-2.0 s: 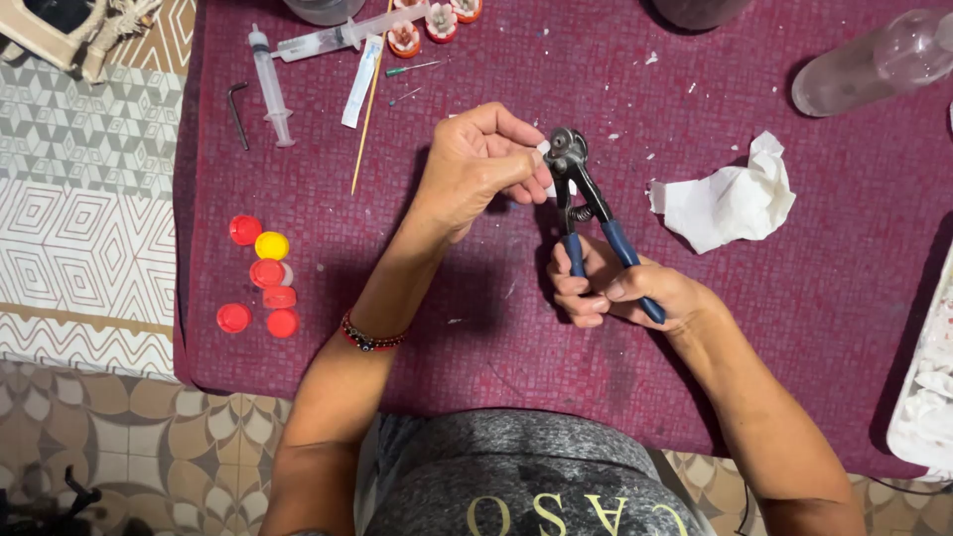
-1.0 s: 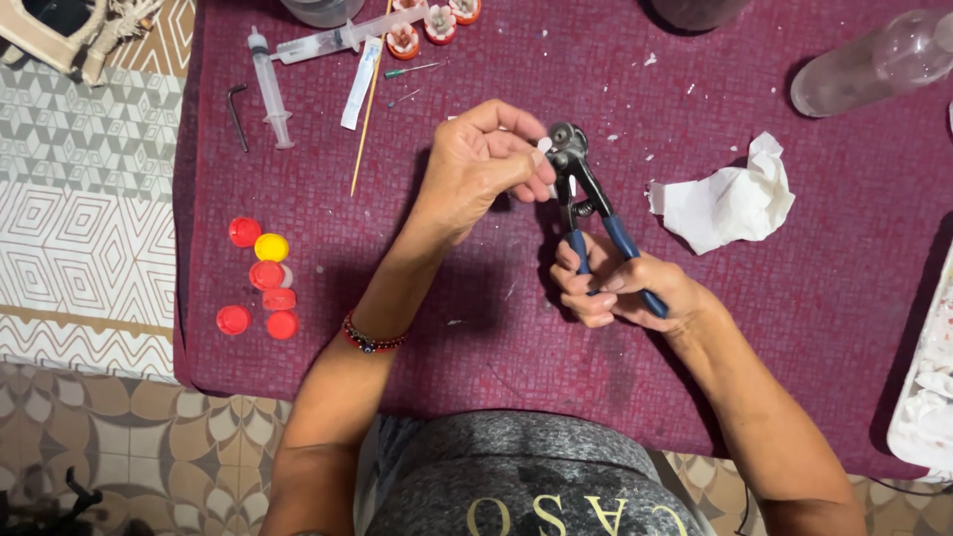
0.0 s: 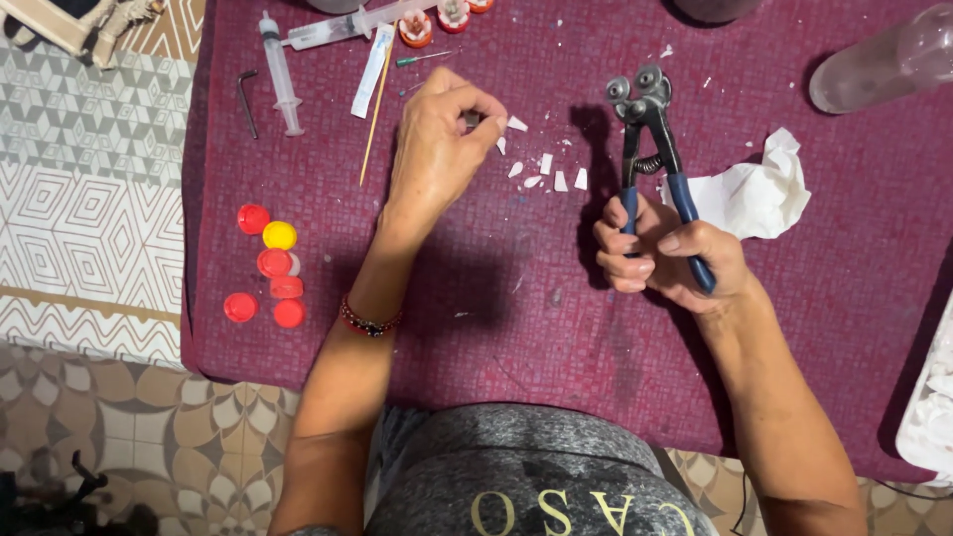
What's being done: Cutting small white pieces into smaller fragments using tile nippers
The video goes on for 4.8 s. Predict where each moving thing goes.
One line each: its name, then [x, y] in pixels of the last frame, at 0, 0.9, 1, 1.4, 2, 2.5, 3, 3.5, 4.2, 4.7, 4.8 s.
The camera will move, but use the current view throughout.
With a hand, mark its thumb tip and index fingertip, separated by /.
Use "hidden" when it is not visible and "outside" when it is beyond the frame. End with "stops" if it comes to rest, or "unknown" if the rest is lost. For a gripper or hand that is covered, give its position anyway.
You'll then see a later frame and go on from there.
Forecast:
blue-handled tile nippers: [651, 164] [639, 169] [639, 169] [638, 170] [647, 166] [649, 163] [617, 188] [601, 200] [594, 209] stops
small white petal-shaped piece: [536, 136] [508, 161] [508, 161] [508, 161] hidden hidden hidden hidden hidden hidden hidden
small white tile piece: [560, 182] [560, 182] [560, 182] [560, 182] [560, 182] [561, 183] [549, 137] [551, 148] [546, 157] stops
left hand: [502, 116]/[505, 124] [505, 130]/[511, 130] [490, 120]/[511, 114] [504, 138]/[500, 140] [551, 162]/[557, 147] [555, 189]/[551, 185] [545, 135]/[544, 137] [548, 140]/[551, 139] [542, 151]/[552, 137] stops
right hand: [669, 253]/[628, 225] [659, 261]/[617, 234] [659, 262]/[619, 233] [657, 262]/[616, 235] [662, 258]/[621, 232] [661, 265]/[612, 221] [632, 282]/[599, 250] [629, 287]/[586, 260] [622, 293]/[587, 277] [614, 290]/[589, 263] [604, 281]/[586, 268]

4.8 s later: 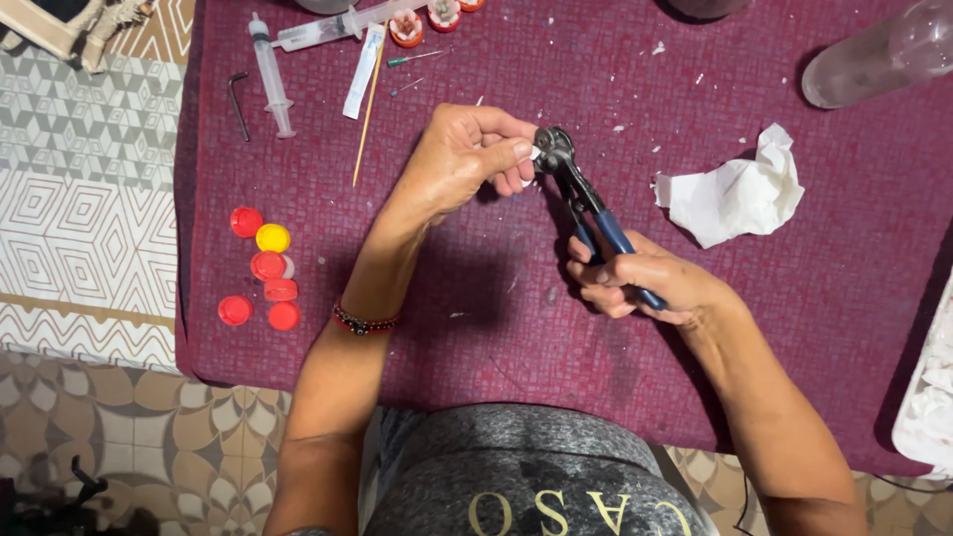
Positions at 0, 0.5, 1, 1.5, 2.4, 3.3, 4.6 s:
blue-handled tile nippers: [584, 203] [583, 202] [584, 201] [584, 200] [582, 201] [586, 201] [639, 104]
small white tile piece: [535, 152] [537, 147] [539, 145] [538, 146] [538, 144] [534, 146] [544, 177]
left hand: [531, 147]/[541, 130] [536, 141]/[538, 132] [536, 138]/[537, 133] [536, 138]/[536, 136] [534, 135]/[534, 135] [526, 146]/[534, 129] [540, 178]/[550, 157]
right hand: [598, 279]/[580, 266] [609, 286]/[565, 268] [604, 284]/[583, 278] [603, 286]/[572, 263] [603, 288]/[567, 267] [617, 282]/[563, 265] [554, 178]/[585, 153]

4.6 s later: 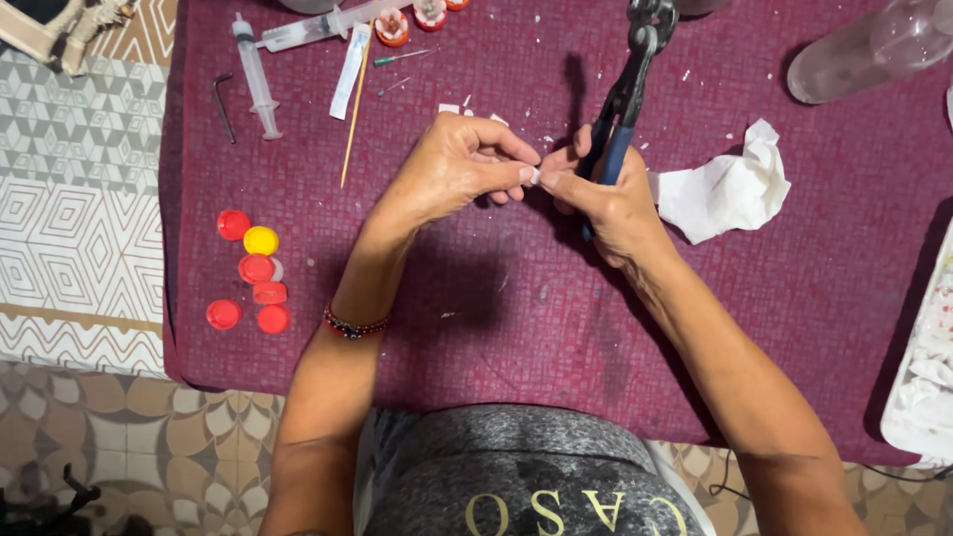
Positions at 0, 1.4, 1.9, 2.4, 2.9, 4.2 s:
blue-handled tile nippers: [625, 101] [642, 95] [658, 94] [584, 194] [566, 216] [566, 217]
small white tile piece: [533, 176] [528, 172] [529, 158] [510, 147] [516, 159] [518, 165]
left hand: [529, 177]/[538, 155] [527, 173]/[532, 159] [525, 156]/[528, 137] [507, 145]/[501, 138] [515, 152]/[515, 143] [514, 160]/[516, 151]
right hand: [543, 177]/[573, 151] [561, 178]/[590, 144] [562, 162]/[597, 131] [591, 268]/[571, 254] [601, 283]/[554, 271] [602, 292]/[554, 277]

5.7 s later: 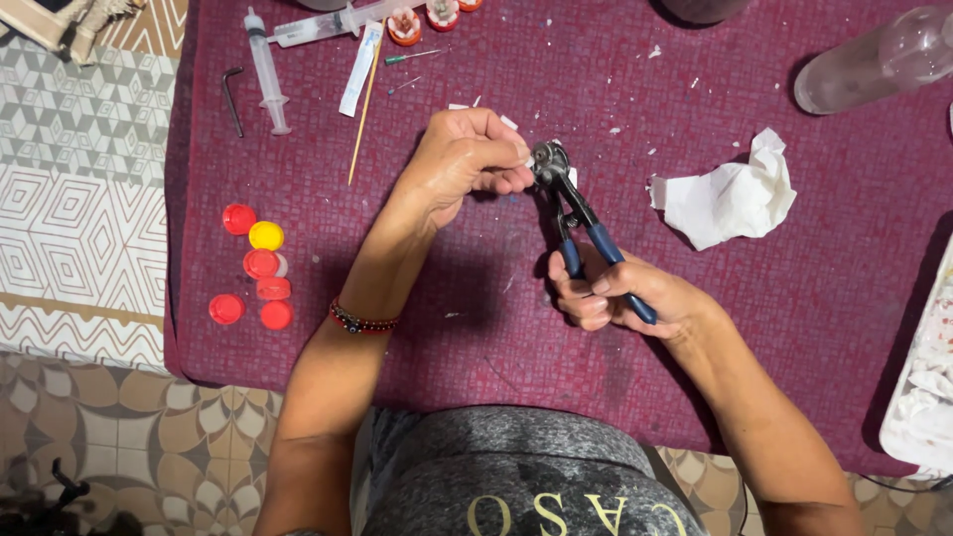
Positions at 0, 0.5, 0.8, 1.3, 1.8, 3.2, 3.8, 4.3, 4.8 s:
small white tile piece: [529, 161] [531, 158] [530, 157] [528, 159] [529, 159] [524, 176] stops
left hand: [528, 157]/[525, 149] [529, 152]/[527, 145] [528, 151]/[525, 146] [529, 153]/[524, 146] [527, 154]/[525, 147] [517, 169]/[522, 161] stops
right hand: [602, 296]/[559, 278] [614, 291]/[560, 277] [614, 294]/[561, 277] [604, 294]/[565, 277] [601, 295]/[565, 274] [619, 302]/[565, 293] [623, 314]/[560, 294] [617, 315]/[564, 293] [611, 309]/[562, 291]

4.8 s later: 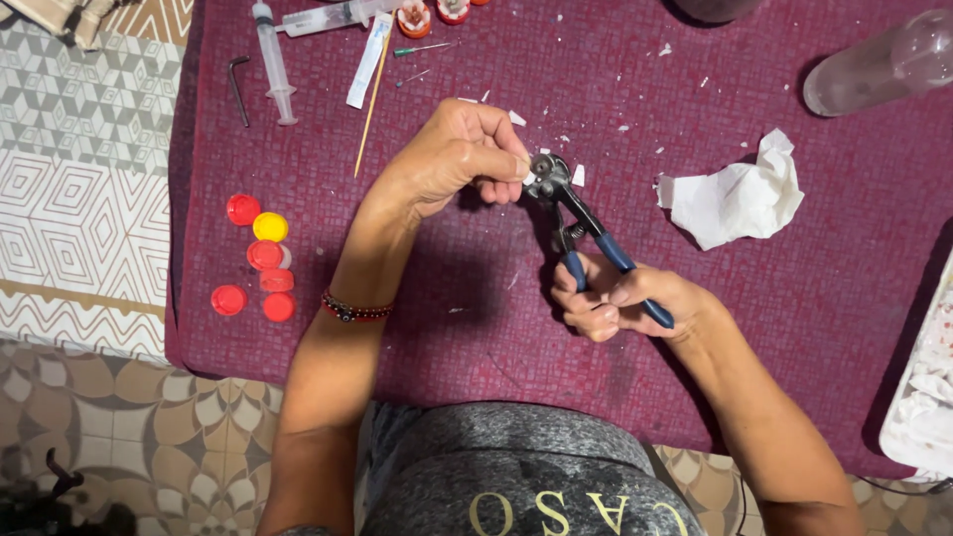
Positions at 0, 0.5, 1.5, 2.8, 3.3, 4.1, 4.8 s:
blue-handled tile nippers: [579, 228] [582, 231] [601, 207] [632, 123] [622, 127] [638, 119] [649, 128]
small white tile piece: [529, 177] [529, 178] [542, 163] [572, 218] [571, 225] [544, 129] [537, 119]
left hand: [525, 171]/[528, 160] [523, 170]/[528, 161] [539, 162]/[528, 159] [556, 217]/[606, 174] [555, 223]/[604, 189] [541, 137]/[553, 122] [532, 120]/[538, 112]
right hand: [618, 307]/[569, 288] [629, 314]/[564, 299] [598, 288]/[589, 268] [570, 208]/[588, 184] [572, 217]/[583, 193] [580, 213]/[595, 177] [634, 224]/[623, 194]

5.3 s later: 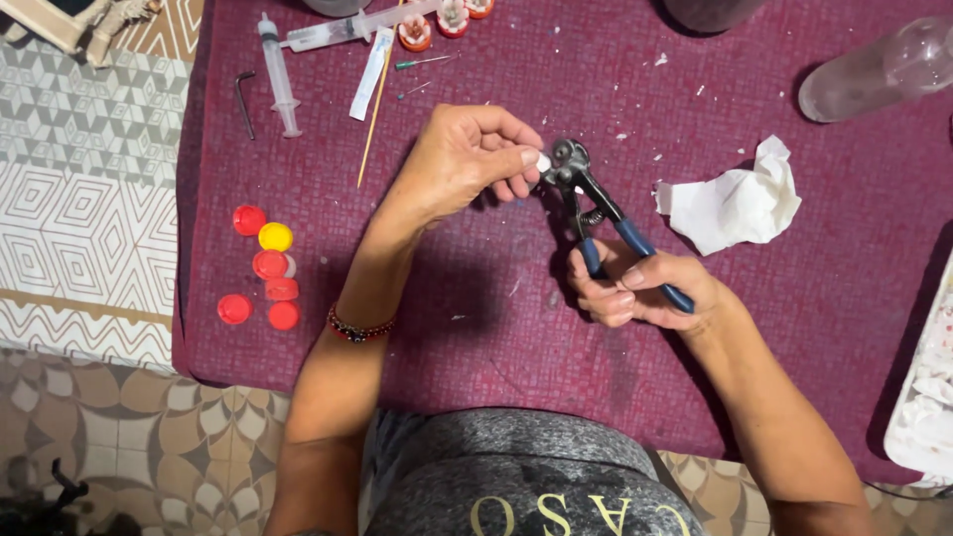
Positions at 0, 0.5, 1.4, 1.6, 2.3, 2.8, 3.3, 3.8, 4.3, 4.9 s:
blue-handled tile nippers: [597, 213] [585, 228] [582, 234] [583, 237] [581, 233] [580, 235] [577, 239] [578, 237] [575, 238] [593, 218]
small white tile piece: [542, 162] [527, 178] [520, 186] [521, 189] [521, 184] [520, 186] [519, 186] [521, 186] [519, 185] [530, 172]
left hand: [536, 157]/[542, 142] [516, 172]/[524, 167] [504, 181]/[516, 179] [504, 180]/[514, 180] [506, 179]/[514, 177] [504, 180]/[514, 180] [505, 178]/[513, 177] [504, 179]/[515, 177] [512, 178]/[513, 176] [523, 166]/[517, 161]
right hand: [639, 289]/[578, 276] [623, 301]/[572, 289] [608, 305]/[577, 293] [616, 305]/[572, 296] [614, 297]/[564, 292] [612, 301]/[571, 294] [603, 307]/[573, 292] [610, 304]/[574, 293] [601, 304]/[580, 289] [617, 286]/[593, 274]

